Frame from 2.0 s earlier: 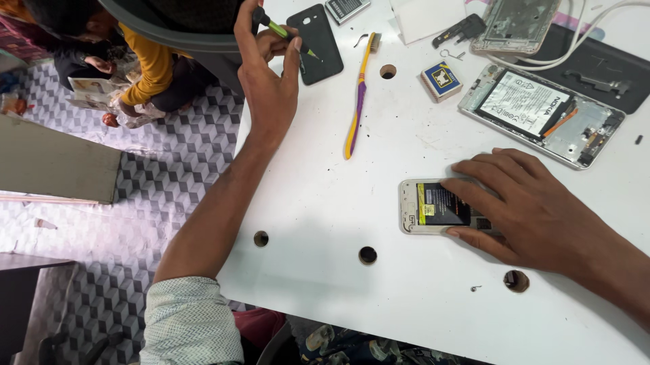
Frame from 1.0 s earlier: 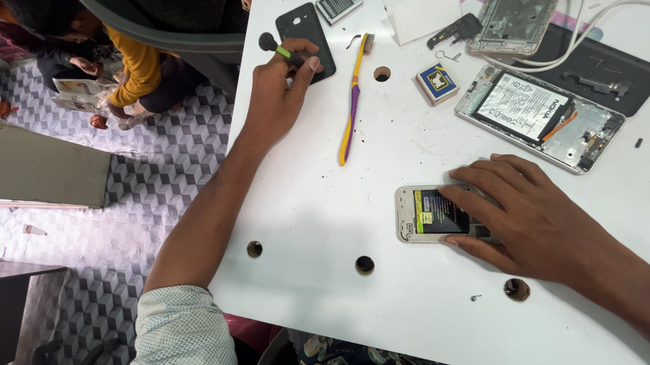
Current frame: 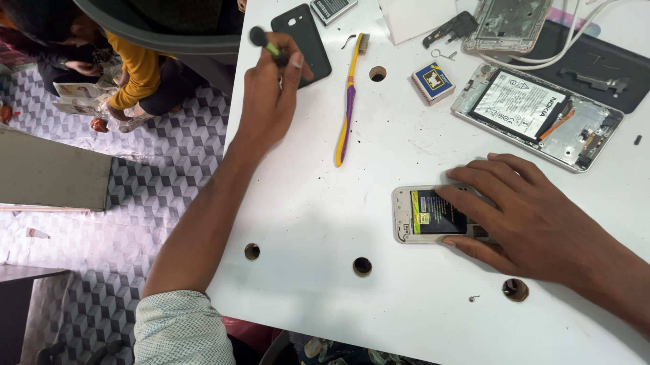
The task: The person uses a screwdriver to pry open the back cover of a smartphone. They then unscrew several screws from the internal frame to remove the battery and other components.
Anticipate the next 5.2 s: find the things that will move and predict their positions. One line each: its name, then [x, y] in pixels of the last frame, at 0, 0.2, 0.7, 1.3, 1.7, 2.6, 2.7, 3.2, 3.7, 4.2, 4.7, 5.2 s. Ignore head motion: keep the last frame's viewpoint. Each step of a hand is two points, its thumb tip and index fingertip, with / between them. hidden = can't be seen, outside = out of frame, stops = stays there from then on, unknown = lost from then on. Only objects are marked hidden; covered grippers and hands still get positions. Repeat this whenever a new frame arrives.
green and black screwdriver: [276, 53] [299, 62] [304, 63] [311, 67] [301, 59] [299, 54] [302, 60] [398, 158] [384, 183] [394, 186] [393, 192] [392, 198]
black phone back cover: [302, 45] [302, 45] [302, 43] [304, 58] [304, 82] [312, 92] stops
left hand: [298, 54]/[301, 58] [316, 67]/[310, 71] [318, 69]/[309, 69] [320, 75]/[312, 81] [311, 71]/[301, 85] [315, 64]/[298, 67] [323, 64]/[311, 68] [404, 195]/[382, 118] [389, 201]/[380, 154] [396, 207]/[397, 164] [396, 216]/[396, 170] [395, 219]/[401, 177]

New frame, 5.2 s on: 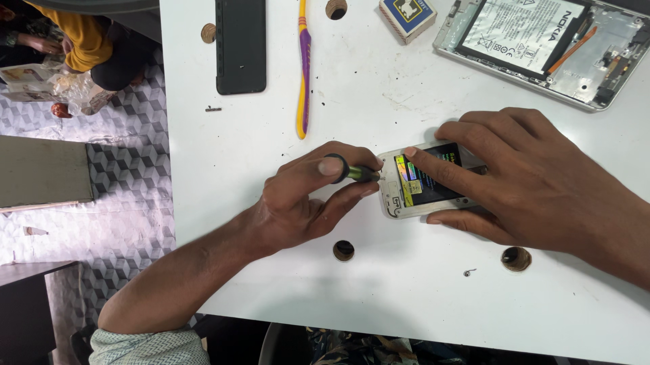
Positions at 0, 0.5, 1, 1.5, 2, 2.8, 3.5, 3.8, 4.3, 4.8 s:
green and black screwdriver: [355, 173] [377, 183] [381, 192] [372, 189] [377, 186] [367, 195] [378, 198] [380, 202] [373, 194] [368, 203]
left hand: [368, 192]/[355, 152] [376, 197]/[387, 171] [379, 217]/[387, 184] [383, 206]/[389, 182] [386, 207]/[372, 195] [385, 212]/[375, 199] [382, 232]/[375, 209] [375, 224]/[381, 204] [392, 214]/[376, 196] [395, 216]/[379, 201]

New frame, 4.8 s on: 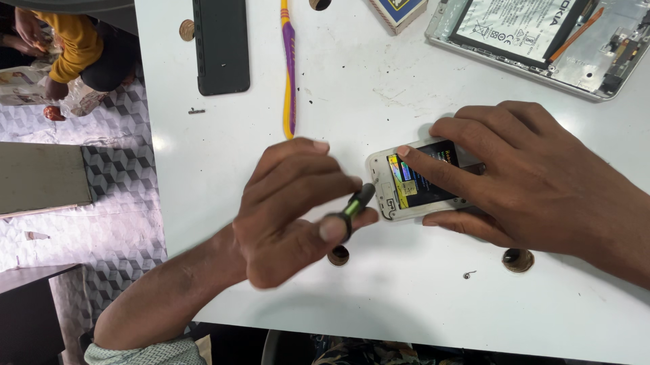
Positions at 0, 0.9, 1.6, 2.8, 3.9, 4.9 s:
green and black screwdriver: [353, 208] [353, 190] [361, 210] [352, 193] [352, 197] [356, 196]
left hand: [385, 220]/[363, 208] [376, 216]/[355, 195] [376, 217]/[370, 207] [375, 212]/[357, 179] [380, 214]/[338, 196] [378, 214]/[353, 188]

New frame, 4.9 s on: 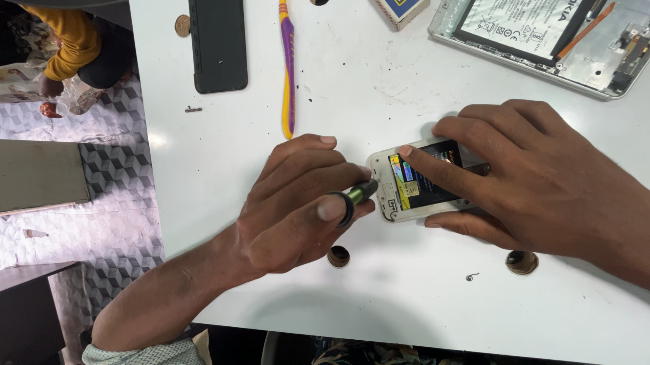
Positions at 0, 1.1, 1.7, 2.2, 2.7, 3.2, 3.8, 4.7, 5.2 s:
left hand: [379, 213]/[353, 187] [380, 218]/[357, 206] [382, 216]/[345, 200] stops

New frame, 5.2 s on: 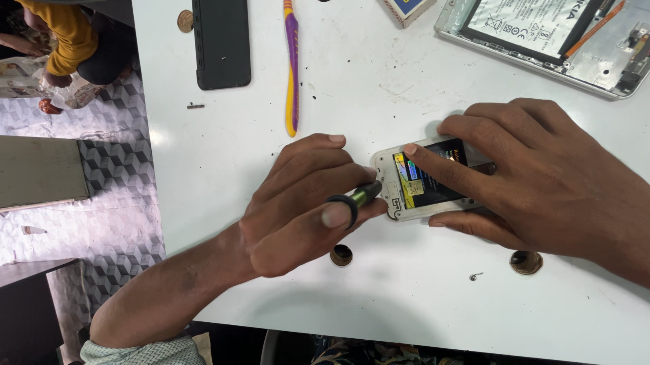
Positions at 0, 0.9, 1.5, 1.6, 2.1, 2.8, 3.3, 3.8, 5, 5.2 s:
green and black screwdriver: [360, 198] [352, 200] [277, 126] [253, 107] [164, 21] [220, 28] [176, 14] [170, 13] [283, 104] [283, 104]
left hand: [389, 214]/[354, 197] [382, 213]/[350, 198] [318, 130]/[218, 118] [289, 106]/[174, 108] [194, 29]/[103, 17] [227, 41]/[211, 24] [202, 29]/[200, 25] [194, 28]/outside [218, 150]/[208, 175] [54, 320]/[50, 337]
right hand: [441, 228]/[425, 157] [442, 227]/[424, 156] [447, 227]/[425, 156] [449, 226]/[424, 154] [450, 219]/[422, 148] [449, 219]/[421, 147] [450, 218]/[420, 146] [451, 219]/[420, 146] [455, 215]/[430, 144] [466, 206]/[431, 137]

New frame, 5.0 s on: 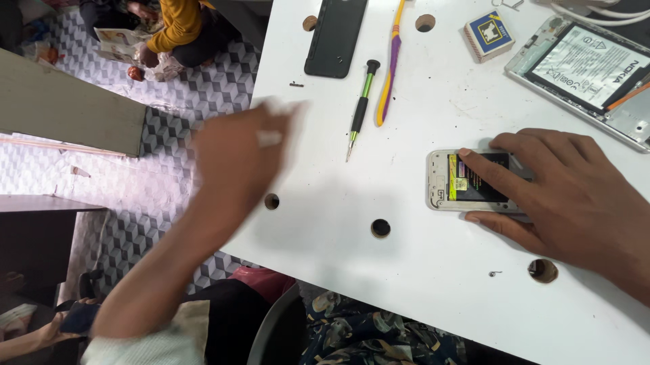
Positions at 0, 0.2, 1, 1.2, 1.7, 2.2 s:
dark smartphone with lit screen: [80, 318] [80, 318] [80, 318] [68, 324] [57, 300] [29, 289]
left hand: [289, 122]/[270, 142] [82, 232]/[69, 249] [114, 317]/[68, 364] [101, 306]/[107, 329] [106, 293]/[111, 272] [95, 283]/[104, 266]
right hand: [474, 224]/[467, 159] [483, 222]/[467, 156] [500, 209]/[493, 143] [506, 206]/[499, 139] [504, 205]/[498, 144] [498, 216]/[486, 140]

